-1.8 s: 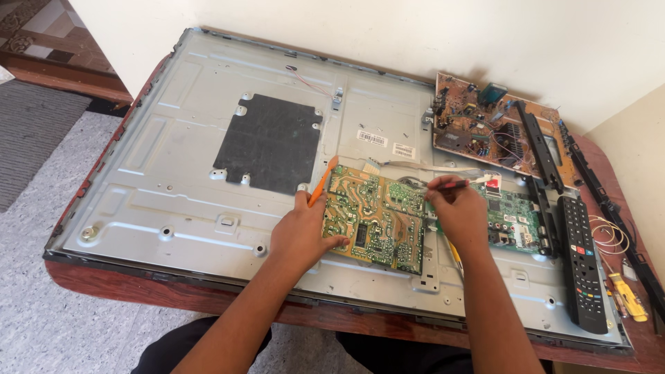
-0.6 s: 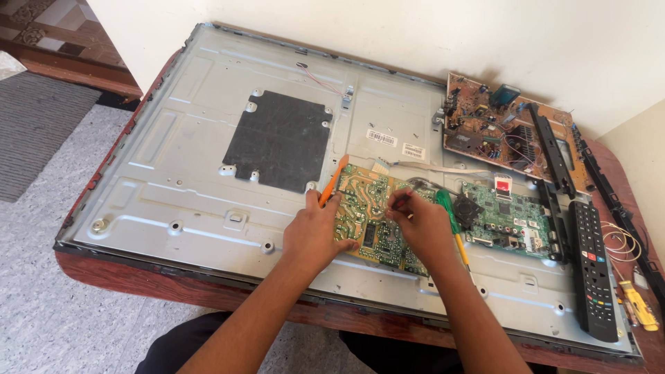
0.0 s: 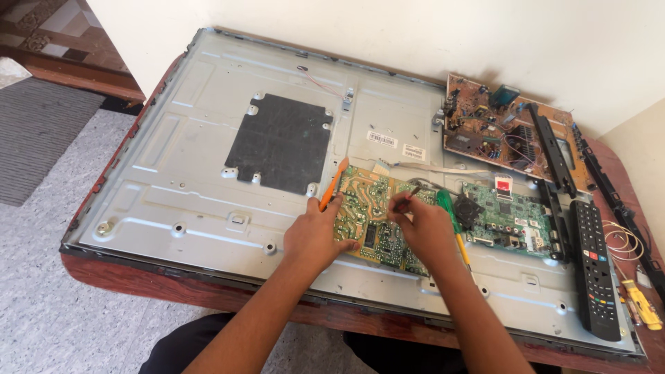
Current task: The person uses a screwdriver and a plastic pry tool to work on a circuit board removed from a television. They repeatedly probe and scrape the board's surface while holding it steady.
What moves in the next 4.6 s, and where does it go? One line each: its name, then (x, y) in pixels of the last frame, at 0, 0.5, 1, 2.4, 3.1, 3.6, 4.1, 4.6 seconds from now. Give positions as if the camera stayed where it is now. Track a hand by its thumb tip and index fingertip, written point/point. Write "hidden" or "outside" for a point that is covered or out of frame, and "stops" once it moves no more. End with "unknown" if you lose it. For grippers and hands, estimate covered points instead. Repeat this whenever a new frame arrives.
orange plastic brush tool: (331, 188) (332, 187) (332, 187) (333, 188) (332, 187) (349, 184) (351, 202) (360, 220)
red and black screwdriver: (404, 202) (407, 207) (414, 207) (398, 207) (400, 208) (437, 187) (460, 182) (457, 184)
left hand: (358, 251)/(338, 195) (356, 251)/(337, 194) (358, 249)/(337, 194) (357, 251)/(338, 194) (357, 250)/(339, 193) (361, 223)/(347, 184) (340, 209)/(343, 204) (346, 226)/(356, 219)
right hand: (390, 214)/(395, 206) (392, 222)/(396, 215) (397, 221)/(403, 213) (389, 220)/(393, 212) (392, 222)/(395, 213) (413, 208)/(421, 200) (429, 197)/(439, 190) (425, 197)/(435, 189)

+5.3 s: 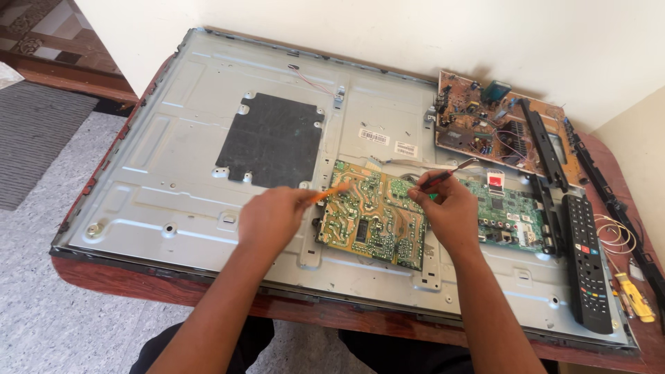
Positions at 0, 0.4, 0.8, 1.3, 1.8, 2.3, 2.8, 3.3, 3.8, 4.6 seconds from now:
orange plastic brush tool: (320, 195) (345, 218) (352, 228) (313, 199) (313, 185) (297, 177) (311, 190) stops
red and black screwdriver: (439, 178) (438, 176) (433, 176) (430, 176) (424, 176) (347, 187) (329, 196) (326, 198) (322, 202) (320, 199)
left hand: (310, 201)/(315, 195) (335, 224)/(339, 219) (334, 235)/(343, 231) (310, 207)/(323, 198) (295, 196)/(308, 186) (295, 207)/(302, 195) (320, 236)/(318, 199) stops
right hand: (411, 193)/(420, 184) (410, 191)/(418, 184) (406, 191)/(415, 184) (404, 193)/(412, 185) (397, 191)/(406, 183) (329, 204)/(334, 197) (319, 209)/(323, 202) (322, 210)/(323, 201) (315, 214)/(314, 207) (317, 211)/(320, 201)

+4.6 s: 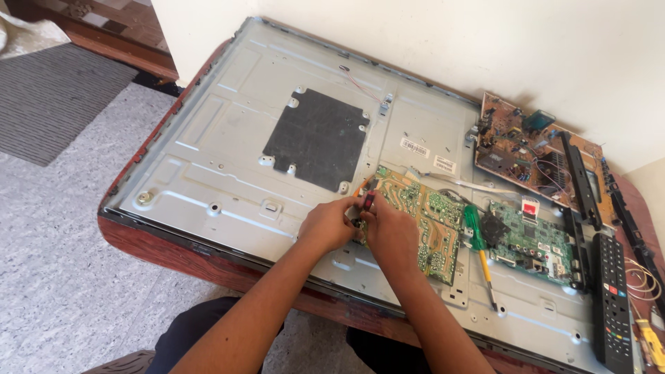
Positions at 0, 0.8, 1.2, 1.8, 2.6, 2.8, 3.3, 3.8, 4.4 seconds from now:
orange plastic brush tool: (357, 191) (358, 190) (359, 195) (356, 190) (336, 187) (327, 225) (330, 206) (307, 161) (346, 198)
red and black screwdriver: (369, 201) (372, 201) (374, 207) (374, 207) (448, 184) (445, 190) (437, 190) (435, 193) (389, 208)
left hand: (360, 236)/(362, 205) (361, 238)/(363, 204) (361, 240)/(363, 204) (362, 235)/(362, 202) (324, 197)/(333, 184) (312, 226)/(328, 220) (313, 210)/(328, 209) (292, 182)/(301, 159) (362, 237)/(355, 208)
right hand: (365, 212)/(368, 203) (366, 211)/(368, 203) (365, 212)/(370, 209) (366, 214)/(369, 211) (414, 189)/(425, 183) (412, 192)/(423, 186) (405, 196)/(415, 188) (404, 197)/(412, 191) (370, 212)/(374, 206)

